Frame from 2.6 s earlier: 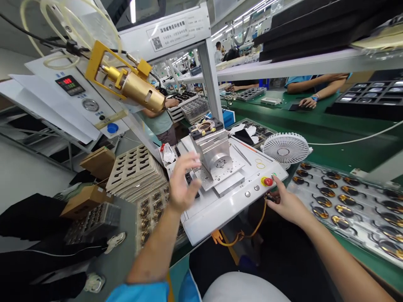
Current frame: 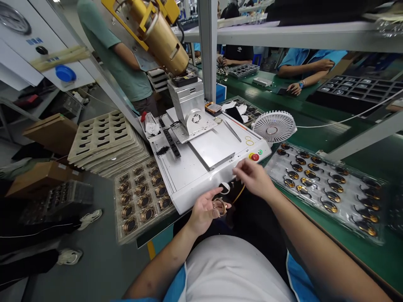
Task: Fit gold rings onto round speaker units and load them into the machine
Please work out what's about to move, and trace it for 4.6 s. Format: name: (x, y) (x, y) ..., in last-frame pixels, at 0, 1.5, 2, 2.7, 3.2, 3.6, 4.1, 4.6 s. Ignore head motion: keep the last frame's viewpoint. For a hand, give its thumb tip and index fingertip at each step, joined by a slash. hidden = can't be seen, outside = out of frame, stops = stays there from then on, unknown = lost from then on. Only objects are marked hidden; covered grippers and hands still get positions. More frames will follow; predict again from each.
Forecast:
gold ring: (219, 207) (227, 217) (219, 212) (221, 212) (223, 213) (216, 205) (217, 207) (220, 205)
black round speaker unit with flex cable: (224, 188) (235, 197) (222, 211) (221, 212) (223, 213) (216, 205) (217, 207) (220, 205)
left hand: (219, 214)/(222, 189) (233, 238)/(226, 203) (225, 230)/(218, 202) (225, 228)/(216, 202) (226, 227)/(218, 204) (219, 217)/(212, 198) (225, 219)/(210, 192) (227, 215)/(213, 191)
right hand: (230, 168)/(236, 173) (231, 195)/(235, 200) (219, 213)/(230, 208) (218, 212)/(229, 206) (217, 211)/(230, 215) (212, 200)/(221, 203) (231, 151)/(240, 160) (219, 204)/(229, 210)

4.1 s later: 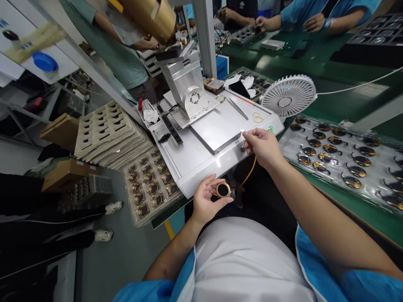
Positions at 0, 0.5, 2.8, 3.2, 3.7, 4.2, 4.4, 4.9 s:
gold ring: hidden hidden (193, 53) (196, 55) (240, 24) (275, 137) (274, 145) (271, 146)
gold ring: hidden hidden (146, 159) (132, 113) (192, 49) (195, 45) (193, 45) (196, 40)
left hand: (232, 201)/(215, 176) (234, 197)/(218, 174) (150, 165)/(147, 169) (145, 121)/(145, 130) (181, 56)/(187, 63) (197, 49)/(193, 64) (197, 44)/(191, 58) (218, 76)/(202, 57)
right hand: (236, 130)/(246, 139) (224, 187)/(236, 192) (239, 93)/(241, 90) (196, 65)/(190, 61) (243, 47)/(239, 34) (277, 138)/(272, 135) (278, 144)/(271, 143) (269, 147)/(268, 138)

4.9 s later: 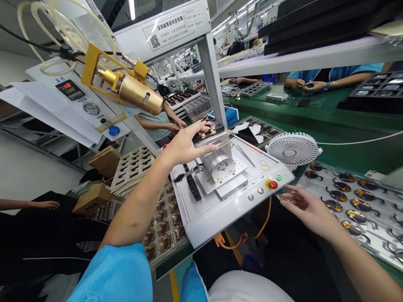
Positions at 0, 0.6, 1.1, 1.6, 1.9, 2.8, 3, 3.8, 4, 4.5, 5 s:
gold ring: (283, 198) (282, 202) (279, 200) (287, 207) (252, 242) (244, 243) (255, 243) (235, 250) (237, 255) (251, 257) (246, 254)
black round speaker unit with flex cable: hidden hidden hidden (310, 174) (310, 174) (319, 176) (292, 211) (231, 217) (224, 216) (240, 215) (244, 222)
left hand: (220, 150)/(211, 132) (214, 153)/(213, 129) (211, 152)/(212, 130) (241, 240)/(240, 226) (252, 251)/(251, 228) (250, 255)/(243, 235) (264, 260)/(256, 234) (239, 267)/(234, 218) (249, 281)/(229, 219) (266, 288)/(248, 227) (258, 278)/(252, 235)
right hand: (279, 200)/(281, 187) (280, 201)/(283, 189) (271, 201)/(275, 181) (274, 210)/(272, 189) (252, 267)/(250, 223) (313, 176)/(310, 176) (292, 209)/(286, 206) (243, 174)/(250, 175) (243, 186)/(253, 187) (245, 216)/(243, 215) (244, 225)/(248, 226)

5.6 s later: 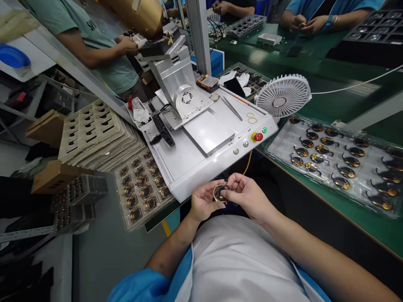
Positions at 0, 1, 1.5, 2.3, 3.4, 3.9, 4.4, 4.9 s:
gold ring: (220, 194) (220, 196) (212, 186) (216, 185) (135, 170) hidden hidden hidden
gold ring: (170, 38) (170, 38) (170, 38) (170, 38) (170, 38) (170, 38) (170, 38) (181, 49)
gold ring: hidden hidden hidden hidden hidden (141, 183) (141, 171) (138, 104)
black round speaker unit with flex cable: (222, 193) (225, 195) (212, 187) (211, 187) (129, 172) hidden hidden hidden
left hand: (225, 208)/(216, 184) (226, 209)/(214, 187) (214, 194)/(208, 178) (224, 193)/(209, 170) (140, 168)/(141, 165) (142, 188)/(146, 186) (138, 183)/(137, 190) (125, 101)/(122, 105)
right hand: (218, 195)/(230, 189) (213, 196)/(226, 194) (212, 168)/(223, 170) (214, 189)/(224, 190) unknown

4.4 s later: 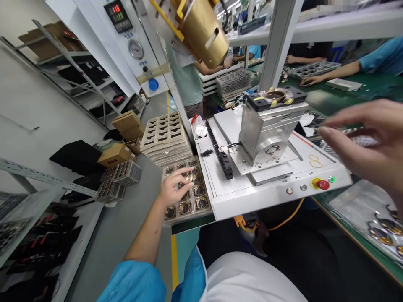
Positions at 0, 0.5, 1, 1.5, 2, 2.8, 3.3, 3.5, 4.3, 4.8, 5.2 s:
gold ring: (275, 95) (271, 96) (359, 124) (346, 199) (318, 200) (269, 228) (270, 233) (280, 231) (289, 253) (275, 250) (265, 239)
gold ring: (191, 174) (216, 124) (271, 96) (266, 95) (251, 81) (251, 81) (251, 81) (251, 81) hidden hidden hidden
black round speaker unit with flex cable: (379, 177) (379, 177) (379, 177) (379, 177) (379, 177) (379, 177) (397, 180) outside (302, 222) (287, 228) (275, 220)
left hand: (191, 184)/(187, 189) (226, 124)/(220, 125) (293, 81)/(275, 102) (272, 116)/(279, 98) (262, 199)/(266, 184) (275, 240)/(270, 219) (275, 244)/(270, 223) (287, 244)/(281, 223) (293, 277)/(292, 224) (278, 271)/(280, 226) (267, 252)/(271, 221)
right hand: (313, 120)/(311, 115) (270, 97)/(266, 91) (364, 135)/(367, 119) (347, 201)/(346, 188) (312, 199)/(320, 178) (344, 188)/(345, 188) unknown

